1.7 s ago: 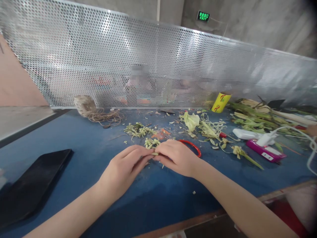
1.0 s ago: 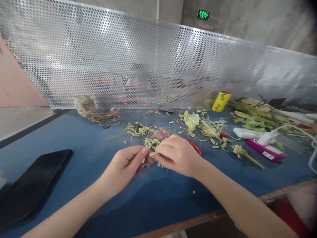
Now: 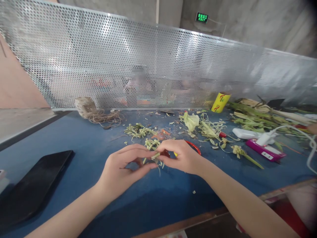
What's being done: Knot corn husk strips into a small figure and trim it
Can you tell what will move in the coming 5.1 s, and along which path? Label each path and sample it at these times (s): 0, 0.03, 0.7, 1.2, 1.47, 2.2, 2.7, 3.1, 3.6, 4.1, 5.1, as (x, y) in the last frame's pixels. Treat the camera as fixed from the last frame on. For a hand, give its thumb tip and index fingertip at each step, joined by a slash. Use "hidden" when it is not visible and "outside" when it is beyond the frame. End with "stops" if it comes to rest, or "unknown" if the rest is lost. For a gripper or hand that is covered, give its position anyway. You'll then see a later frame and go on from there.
red and yellow scissors: (186, 146) (186, 146) (179, 147) (178, 147) (177, 142) (164, 136) (164, 138) (164, 138) (163, 138) (163, 140) (178, 148)
small folded husk strip: (155, 156) (155, 156) (147, 146) (140, 135) (138, 133) (129, 130) (136, 135) (137, 135) (137, 136) (136, 136) (138, 140)
left hand: (153, 162)/(157, 157) (153, 162)/(156, 157) (148, 149)/(149, 149) (138, 137)/(138, 138) (134, 135)/(135, 133) (126, 131)/(129, 130) (132, 136)/(135, 133) (133, 136)/(136, 135) (132, 136)/(135, 135) (133, 138)/(137, 136) (137, 140)/(138, 144)
right hand: (159, 159)/(159, 159) (159, 159)/(159, 159) (174, 144)/(176, 143) (184, 149)/(182, 146) (187, 148)/(181, 139) (168, 144)/(166, 131) (168, 145)/(166, 132) (169, 143)/(166, 131) (168, 146)/(166, 135) (167, 147)/(164, 136) (180, 143)/(184, 147)

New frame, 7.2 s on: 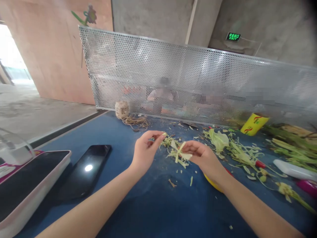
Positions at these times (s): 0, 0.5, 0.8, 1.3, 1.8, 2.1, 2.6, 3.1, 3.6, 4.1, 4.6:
knotted corn husk figure: (178, 153) (185, 153) (181, 158) (180, 161) (183, 156) (183, 155) (184, 155) (184, 156) (185, 155) stops
small folded husk strip: (164, 135) (181, 148) (181, 150) (186, 155) (186, 154) hidden hidden hidden hidden hidden hidden
left hand: (164, 137)/(165, 136) (182, 150)/(182, 150) (182, 152)/(183, 152) (185, 157)/(187, 156) (185, 156)/(188, 154) (183, 154)/(188, 152) (184, 157)/(188, 153) (184, 158)/(190, 155) (183, 158)/(188, 155) (183, 159)/(190, 153) (190, 168)/(200, 160)
right hand: (182, 155)/(179, 150) (189, 159)/(189, 152) (185, 162)/(184, 160) (184, 165)/(181, 163) (185, 161)/(181, 158) (186, 161)/(182, 159) (186, 162)/(181, 158) (186, 162)/(184, 161) (187, 163)/(188, 155) (188, 163)/(188, 159) (189, 164)/(189, 161)

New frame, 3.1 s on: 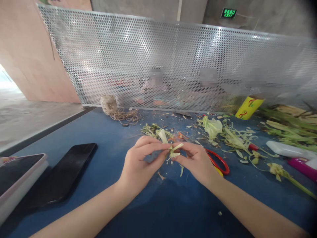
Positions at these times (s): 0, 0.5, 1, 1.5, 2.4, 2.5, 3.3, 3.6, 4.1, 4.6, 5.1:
left hand: (166, 152)/(173, 148) (165, 153)/(170, 148) (165, 154)/(171, 147) (172, 163)/(181, 153) (166, 153)/(173, 156) (166, 153)/(173, 155) (165, 153)/(171, 155) (166, 154)/(176, 148) (168, 152)/(171, 153) (166, 151)/(175, 148) (165, 155)/(166, 151)
right hand: (170, 156)/(168, 154) (171, 157)/(171, 149) (172, 157)/(171, 153) (172, 158)/(173, 155) (172, 155)/(169, 152) (172, 155)/(169, 151) (173, 155)/(170, 152) (172, 154)/(170, 153) (173, 152)/(174, 156) (174, 155)/(173, 148) (174, 153)/(174, 149)

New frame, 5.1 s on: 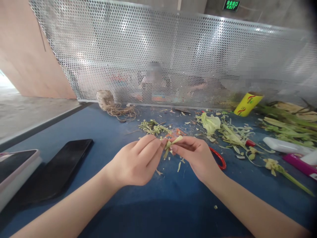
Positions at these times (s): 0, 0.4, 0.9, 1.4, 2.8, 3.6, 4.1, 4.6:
knotted corn husk figure: (169, 145) (171, 144) (169, 143) (166, 145) (172, 154) (171, 151) (169, 152) (167, 151)
left hand: (161, 151)/(162, 147) (162, 149)/(166, 146) (160, 150)/(165, 148) (163, 153)/(165, 154) (166, 157)/(168, 159) (163, 154)/(164, 157) (161, 154)/(167, 159) (158, 155)/(159, 162)
right hand: (170, 149)/(170, 145) (172, 147)/(169, 139) (171, 151)/(175, 129) (173, 151)/(168, 145) (172, 151)/(173, 159) (170, 155)/(170, 156) (170, 158)/(172, 161) (169, 157)/(169, 160)

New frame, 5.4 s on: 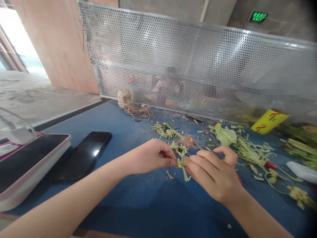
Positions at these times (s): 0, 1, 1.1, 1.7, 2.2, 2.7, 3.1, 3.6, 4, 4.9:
knotted corn husk figure: (181, 159) (178, 160) (174, 160) (167, 147) (168, 146) (172, 148) (170, 146) (169, 148) (169, 149) (172, 149)
short piece of twine: (145, 132) (145, 132) (145, 130) (159, 111) (170, 144) (169, 146) (167, 147) hidden hidden (168, 154)
left hand: (177, 165)/(176, 168) (163, 165)/(167, 167) (161, 161)/(164, 162) (156, 150)/(158, 149) (162, 147)/(163, 149) (166, 149)/(168, 148) (166, 147)/(168, 149) (165, 154)/(169, 157) (169, 156)/(170, 161) (164, 154)/(166, 158)
right hand: (190, 165)/(186, 166) (154, 132)/(151, 132) (149, 130)/(147, 132) (159, 117)/(157, 120) (174, 148)/(171, 149) (171, 152)/(170, 150) (173, 149)/(171, 151) (168, 163)/(165, 157) (171, 158)/(166, 161) (176, 158)/(171, 162)

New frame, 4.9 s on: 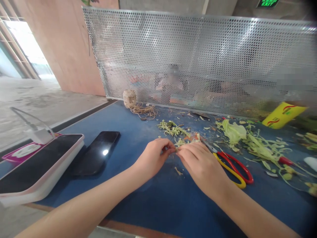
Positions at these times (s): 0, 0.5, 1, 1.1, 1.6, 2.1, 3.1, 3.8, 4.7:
knotted corn husk figure: (179, 145) (179, 144) (179, 145) (179, 145) (184, 148) (186, 148) (186, 144) (180, 137) (183, 140)
short piece of twine: (176, 150) (176, 149) (177, 148) (177, 148) (184, 150) (183, 146) (182, 144) (178, 142) hidden
left hand: (172, 150)/(174, 154) (172, 151)/(175, 153) (171, 149)/(178, 137) (172, 148)/(180, 141) (178, 154)/(185, 155) (174, 151)/(183, 150) (176, 147)/(180, 148) (176, 142)/(176, 141) (176, 148)/(182, 149)
right hand: (184, 154)/(179, 158) (183, 151)/(180, 154) (184, 150)/(183, 152) (184, 149)/(183, 152) (185, 146)/(186, 146) (187, 142)/(189, 144) (188, 145)/(180, 134) (188, 149)/(181, 145) (187, 146)/(176, 138)

